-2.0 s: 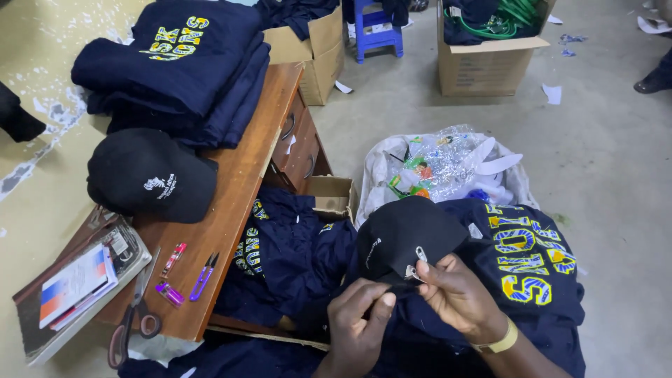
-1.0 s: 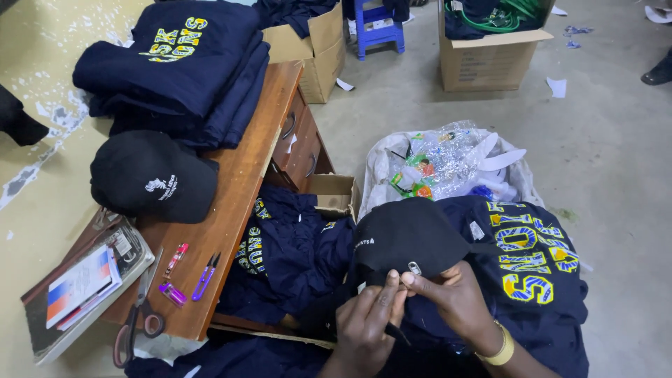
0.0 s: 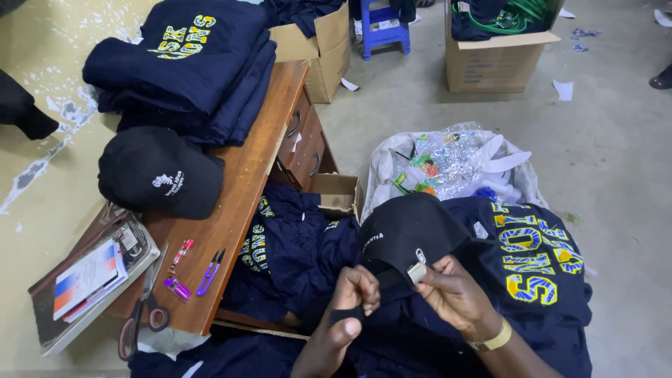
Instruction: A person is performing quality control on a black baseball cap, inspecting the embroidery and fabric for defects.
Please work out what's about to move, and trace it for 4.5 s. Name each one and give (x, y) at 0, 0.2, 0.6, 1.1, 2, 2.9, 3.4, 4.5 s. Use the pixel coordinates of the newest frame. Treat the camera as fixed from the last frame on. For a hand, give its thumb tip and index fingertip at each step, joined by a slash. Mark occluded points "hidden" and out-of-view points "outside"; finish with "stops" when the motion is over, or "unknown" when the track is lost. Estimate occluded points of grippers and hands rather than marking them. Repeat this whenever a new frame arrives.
black baseball cap with white embroidery: (412, 235) (412, 233) (414, 236) (412, 236) (412, 240) (412, 246) (410, 249) (410, 252)
left hand: (356, 319)/(368, 299) (391, 314)/(379, 280) (396, 316)/(413, 297) (388, 292)/(386, 292) (394, 295)/(395, 297) (408, 304)/(404, 308) (406, 297)/(400, 306) (410, 306)/(422, 289)
right hand: (420, 273)/(437, 274) (423, 271)/(442, 273) (419, 276)/(432, 282) (415, 274)/(420, 281) (415, 278)/(415, 284) (419, 290)/(442, 307) (413, 295)/(422, 300) (425, 289)/(459, 303)

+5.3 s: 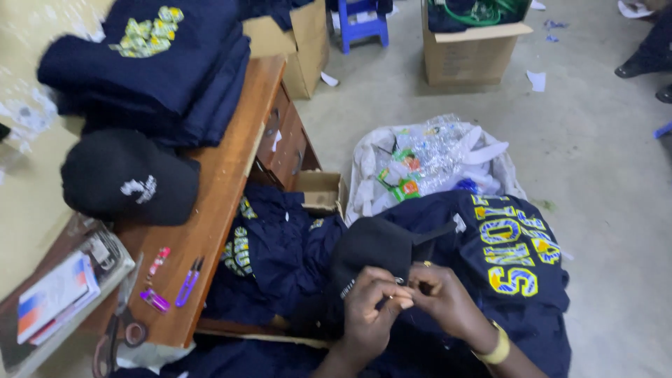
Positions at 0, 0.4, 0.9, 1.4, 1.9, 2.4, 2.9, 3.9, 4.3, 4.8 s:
black baseball cap with white embroidery: (376, 254) (377, 256) (393, 259) (399, 246) (400, 244) (406, 243) (407, 237) (383, 284) (395, 283) (412, 336)
left hand: (409, 295)/(407, 295) (391, 303)/(386, 314) (390, 313)/(375, 330) (395, 303)/(399, 295) (406, 294)/(403, 298) (410, 293)/(401, 279) (433, 308)/(432, 278) (355, 249)/(358, 233) (364, 251)/(370, 238) (371, 248)/(382, 220)
right hand: (397, 288)/(420, 298) (409, 291)/(379, 265) (406, 306)/(397, 293) (414, 283)/(416, 280) (414, 284)/(415, 280) (414, 299)/(416, 287) (437, 290)/(431, 231) (403, 326)/(390, 272) (417, 312)/(410, 295) (485, 353)/(473, 363)

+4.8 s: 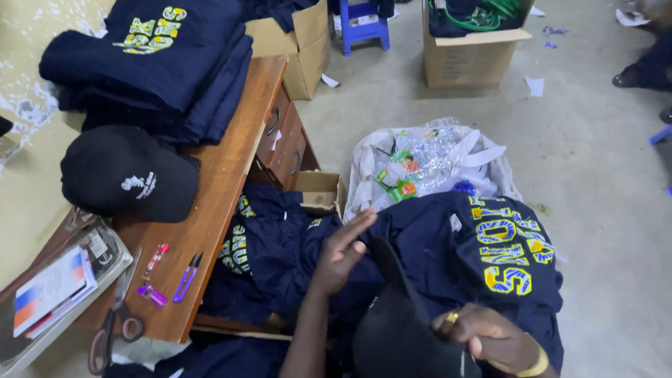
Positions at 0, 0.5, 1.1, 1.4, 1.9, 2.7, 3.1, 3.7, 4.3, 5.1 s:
black baseball cap with white embroidery: (404, 331) (379, 238) (386, 327) (377, 311) (132, 169) stops
black baseball cap with white embroidery: hidden hidden hidden hidden (290, 312) (313, 299) (322, 294) (375, 265) (405, 309) (418, 299)
left hand: (363, 244)/(375, 217) (322, 244)/(316, 236) (354, 330)/(355, 253) (335, 310)/(333, 283) (116, 210)/(59, 231) (334, 284)/(333, 267) (318, 281)/(322, 288) (323, 288)/(319, 298) (398, 256)/(400, 263) (408, 273)/(409, 247)
right hand: (472, 345)/(462, 356) (519, 247)/(475, 226) (415, 358)/(408, 360) (432, 265)/(413, 252) (439, 269)/(424, 253) (420, 294)/(409, 289) (427, 290)/(415, 284) (430, 266)/(421, 216) (411, 280)/(399, 277) (444, 322)/(424, 288)

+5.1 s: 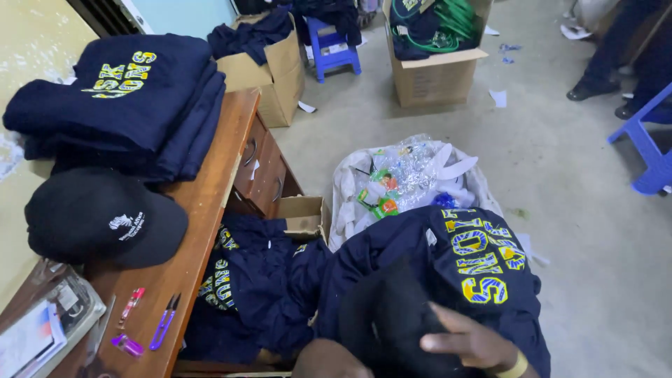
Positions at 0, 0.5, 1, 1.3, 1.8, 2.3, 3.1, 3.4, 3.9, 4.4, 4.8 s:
black baseball cap with white embroidery: (394, 320) (409, 330) (420, 255) (416, 258) (402, 271) (410, 282) (417, 254) (382, 229) (384, 248) (374, 243) (365, 258)
left hand: (387, 293)/(386, 266) (393, 301)/(405, 282) (461, 366)/(461, 345) (441, 332)/(451, 328) (447, 345)/(453, 342) (392, 273)/(392, 279) (442, 318)/(450, 309) (341, 271)/(329, 254) (364, 314)/(343, 299) (398, 315)/(402, 295) (391, 328)/(391, 306)
right hand: (430, 338)/(408, 305) (424, 352)/(402, 307) (491, 247)/(451, 241) (479, 239)/(440, 232) (424, 293)/(405, 283) (435, 296)/(417, 286) (469, 248)/(461, 256) (425, 269)/(407, 283) (414, 258)/(415, 273) (421, 258)/(419, 269) (405, 272)/(413, 276)

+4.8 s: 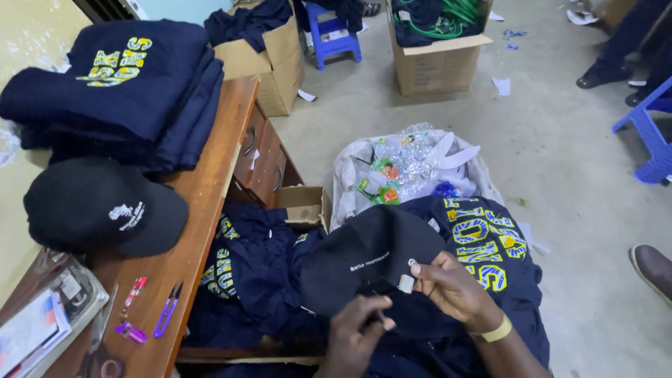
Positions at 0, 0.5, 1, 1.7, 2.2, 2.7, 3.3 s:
black baseball cap with white embroidery: (370, 255) (365, 261) (365, 256) (366, 269) (365, 266) (367, 270) (367, 277)
left hand: (395, 325)/(394, 303) (392, 306)/(393, 286) (394, 300)/(385, 278) (383, 322)/(386, 326) (376, 314)/(374, 324) (384, 312)/(386, 323) (396, 317)/(392, 332)
right hand: (408, 269)/(417, 273) (397, 279)/(413, 294) (396, 282)/(396, 265) (404, 282)/(404, 264) (399, 288)/(397, 261) (394, 299)/(394, 263) (396, 303)/(399, 295)

